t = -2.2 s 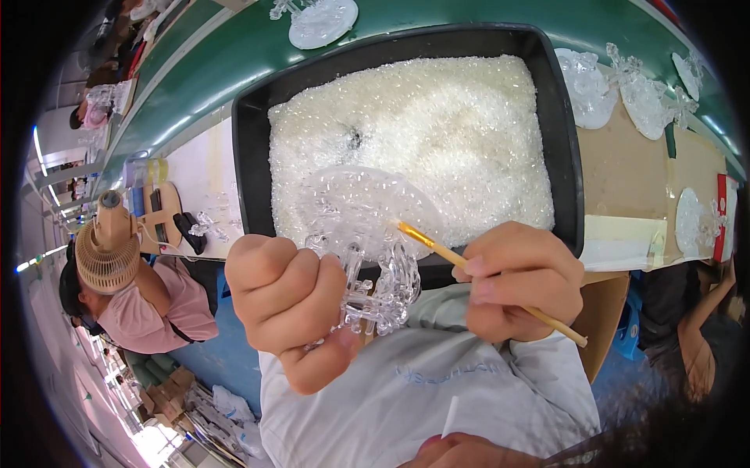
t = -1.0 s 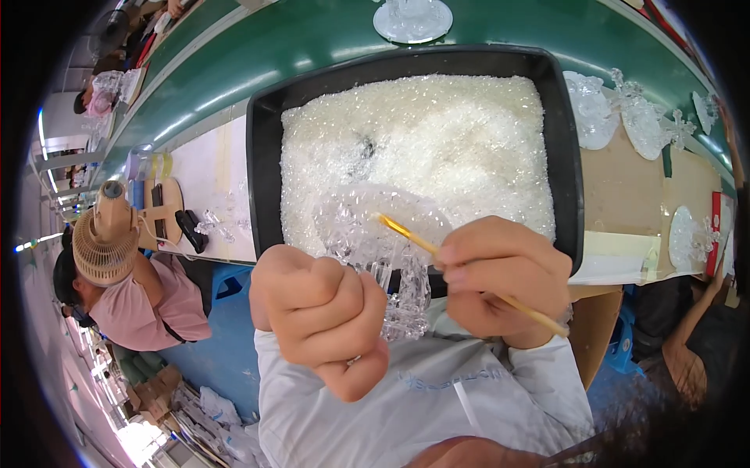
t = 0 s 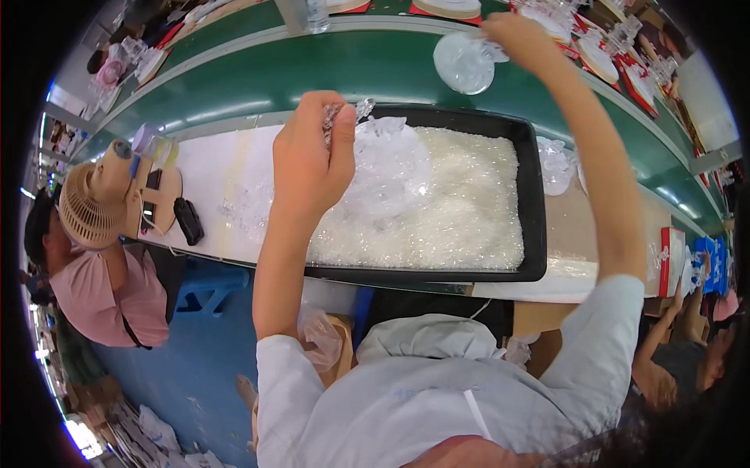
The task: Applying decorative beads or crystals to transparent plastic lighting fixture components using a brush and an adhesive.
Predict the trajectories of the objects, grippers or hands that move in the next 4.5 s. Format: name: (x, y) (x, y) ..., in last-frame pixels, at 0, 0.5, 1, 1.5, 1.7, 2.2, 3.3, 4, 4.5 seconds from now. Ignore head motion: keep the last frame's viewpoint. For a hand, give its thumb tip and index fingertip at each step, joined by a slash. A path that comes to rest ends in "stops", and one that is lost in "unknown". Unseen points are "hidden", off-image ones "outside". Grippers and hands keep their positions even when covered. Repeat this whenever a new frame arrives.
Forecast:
thin wooden paintbrush: (491, 192) (496, 167) (510, 250) (483, 265) (483, 265) (474, 267) (464, 267) (458, 265) (444, 253)
clear plastic ornament with round base: (377, 164) (374, 174) (385, 186) (401, 186) (403, 185) (403, 186) (408, 189) (409, 201) (407, 203)
clear plastic ornament with round base: (466, 61) (474, 197) stops
left hand: (351, 109)/(340, 107) (335, 109)/(325, 113) (348, 120)/(343, 117) (358, 150)/(347, 138) (356, 155)/(341, 139) (360, 162)/(341, 144) (375, 189)/(354, 157) (380, 193)/(366, 172) (383, 166)/(362, 139)
right hand: (495, 37)/(493, 33) (514, 158)/(507, 148) (575, 281)/(533, 243) (465, 258)/(471, 253) (466, 259)/(470, 253) (462, 264)/(469, 255) (442, 262)/(443, 245) (434, 255)/(433, 238) (430, 248)/(432, 232)

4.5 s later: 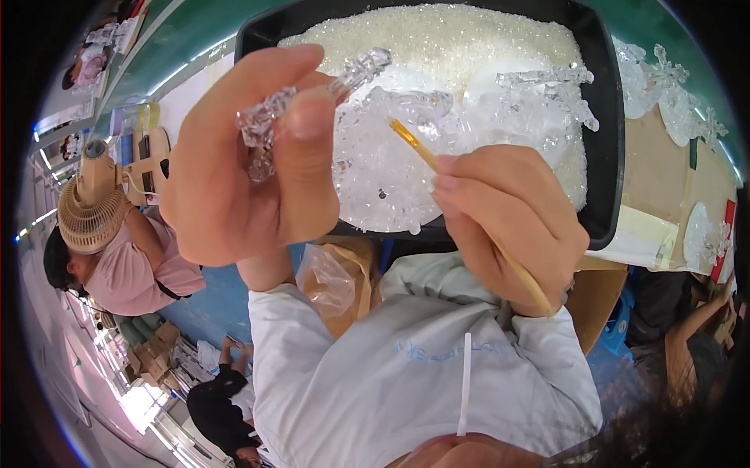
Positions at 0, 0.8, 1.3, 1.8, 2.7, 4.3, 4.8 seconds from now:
thin wooden paintbrush: (471, 213) (525, 269) (522, 250) (507, 249) (482, 256) (488, 233) (431, 267)
clear plastic ornament with round base: (382, 146) (392, 132) (375, 190) (368, 190) (371, 198) (352, 177) (336, 110)
left hand: (306, 85)/(271, 41) (316, 162)/(289, 118) (332, 370)/(297, 293) (338, 364)/(306, 292) (357, 367)/(330, 297) (357, 281)/(321, 250) (253, 13)/(254, 17)
right hand: (451, 197)/(450, 181) (497, 254)/(522, 250) (495, 246)/(515, 240) (472, 263)/(487, 241) (457, 240)/(459, 236) (448, 234)/(441, 228) (393, 267)/(399, 249)

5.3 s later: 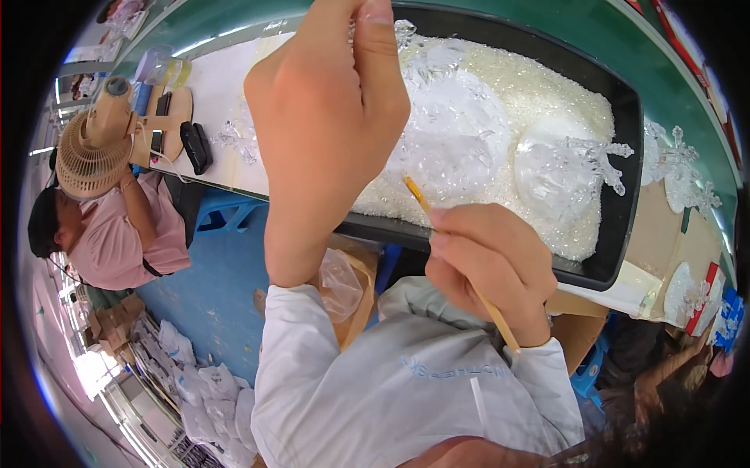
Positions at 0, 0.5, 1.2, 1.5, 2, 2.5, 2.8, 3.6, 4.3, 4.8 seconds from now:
thin wooden paintbrush: (461, 263) (536, 312) (518, 262) (515, 264) (523, 280) (522, 284) (550, 305) (580, 176) (584, 207) (570, 195)
clear plastic ornament with round base: (439, 126) (504, 119) (489, 129) (484, 134) (487, 140) (519, 146) (629, 165) (691, 112) stops
clear plastic ornament with round base: (562, 166) (562, 166) (562, 166) (562, 166) (562, 166) (562, 166) (562, 166) (567, 182) (561, 197) (557, 213)
left hand: (387, 6)/(372, 29) (366, 17)/(354, 39) (348, 43)/(345, 65) (344, 60)/(345, 75) (373, 86)/(363, 94) (348, 88)/(345, 94) outside/(332, 14) (543, 15)/(547, 5) (455, 153)/(498, 114) (437, 203)/(494, 143)
right hand: (433, 250)/(444, 234) (501, 309)/(528, 313) (489, 246)/(510, 235) (486, 249)/(505, 237) (495, 259)/(519, 260) (492, 257)/(512, 259) (526, 290)/(544, 288) (589, 167)/(602, 163) (591, 198)/(602, 160) (587, 225)/(589, 175)

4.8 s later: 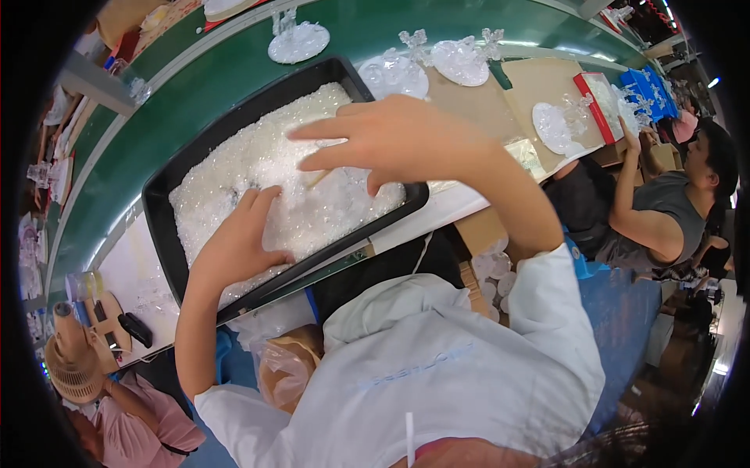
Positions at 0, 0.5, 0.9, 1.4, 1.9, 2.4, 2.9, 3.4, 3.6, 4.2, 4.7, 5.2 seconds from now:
thin wooden paintbrush: (319, 177) (349, 197) (323, 217) (398, 139) (368, 189) (377, 191) (388, 193) (376, 175) (295, 175) (399, 166) (361, 232) (352, 250)
clear plastic ornament with round base: (337, 193) (311, 207) (306, 201) (312, 163) (276, 172) (275, 172) (300, 148) (275, 180) (268, 191) (268, 195) (252, 205) (249, 204)
left hand: (283, 257)/(281, 189) (287, 240)/(279, 190) (291, 238)/(280, 209) (249, 210)/(240, 165) (233, 189)/(252, 152) (230, 196)/(258, 144) (216, 190)/(242, 129) (199, 199)/(196, 129) (268, 221)/(256, 136) (258, 186)/(224, 154) (223, 191)/(191, 185) (221, 221)/(179, 209)
right hand: (365, 178)/(311, 154) (356, 204)/(342, 173) (329, 203)/(308, 177) (354, 137)/(343, 114) (344, 161)/(317, 139) (345, 169)/(316, 157) (373, 153)/(347, 138) (344, 155)/(318, 126) (277, 173)/(249, 110) (445, 115)/(379, 73) (343, 245)/(342, 225) (330, 265)/(338, 249)

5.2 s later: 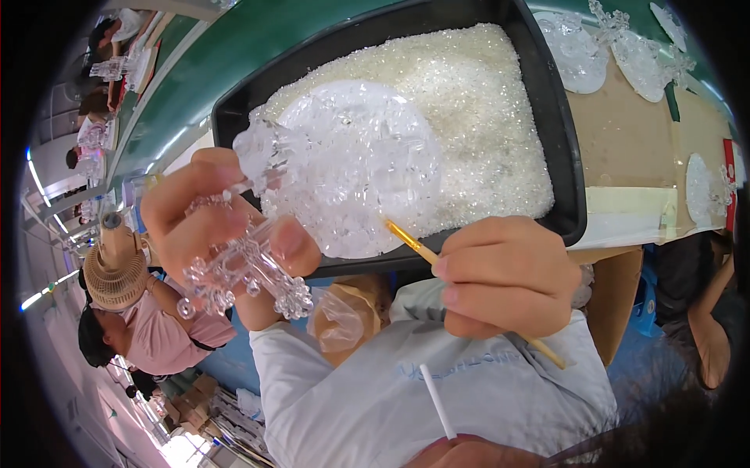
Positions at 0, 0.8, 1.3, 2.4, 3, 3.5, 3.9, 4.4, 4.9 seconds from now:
thin wooden paintbrush: (473, 294) (480, 287) (465, 283) (429, 266) (407, 268) (406, 270) (502, 269) (429, 284) (487, 239)
clear plastic ornament with round base: (346, 173) (335, 175) (335, 170) (330, 169) (336, 160) (331, 162) (323, 185) (333, 184) (333, 191)
left hand: (298, 207)/(231, 189) (292, 187)/(237, 194) (295, 143)/(250, 159) (350, 126)/(278, 153) (336, 127)/(273, 128) (335, 133)/(254, 115) (321, 228)/(238, 244) (376, 242)/(278, 284) (334, 227)/(261, 191)
right hand: (439, 302)/(456, 286) (449, 293)/(462, 274) (439, 293)/(455, 276) (412, 249)/(413, 247) (394, 248)/(390, 250) (385, 256)/(371, 257) (485, 273)/(504, 269) (394, 285)/(399, 262) (460, 224)/(455, 215)

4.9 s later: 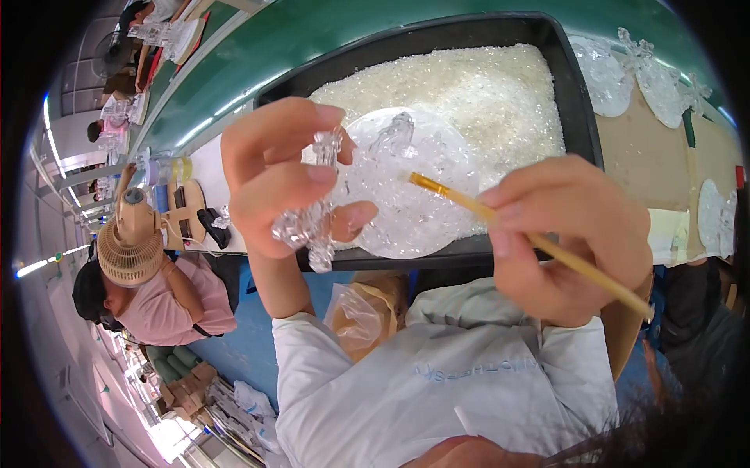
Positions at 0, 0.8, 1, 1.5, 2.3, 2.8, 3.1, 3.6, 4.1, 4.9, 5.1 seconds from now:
thin wooden paintbrush: (530, 238) (506, 219) (514, 222) (503, 231) (502, 232) (565, 236) (534, 246) (516, 258) (505, 254) (529, 256) (526, 258)
clear plastic ornament with round base: (393, 181) (386, 199) (383, 198) (379, 193) (378, 187) (375, 181) (384, 199) (385, 213) (382, 216) (374, 191) (374, 192)
left hand: (386, 217)/(327, 170) (364, 191)/(310, 128) (359, 181)/(312, 127) (355, 174)/(312, 117) (355, 164)/(326, 132) (346, 224)/(327, 206) (348, 300)/(361, 287) (357, 277)/(385, 287) (362, 279)/(394, 288) (316, 241)/(318, 228) (330, 226)/(308, 203)
right hand: (505, 223)/(506, 213) (477, 200)/(476, 196) (483, 200)/(483, 196) (475, 202)/(475, 202) (476, 206)/(476, 206) (540, 226)/(564, 226) (508, 239)/(525, 226) (486, 254)/(497, 236) (476, 258)/(488, 229) (498, 238)/(508, 231) (498, 241)/(509, 235)

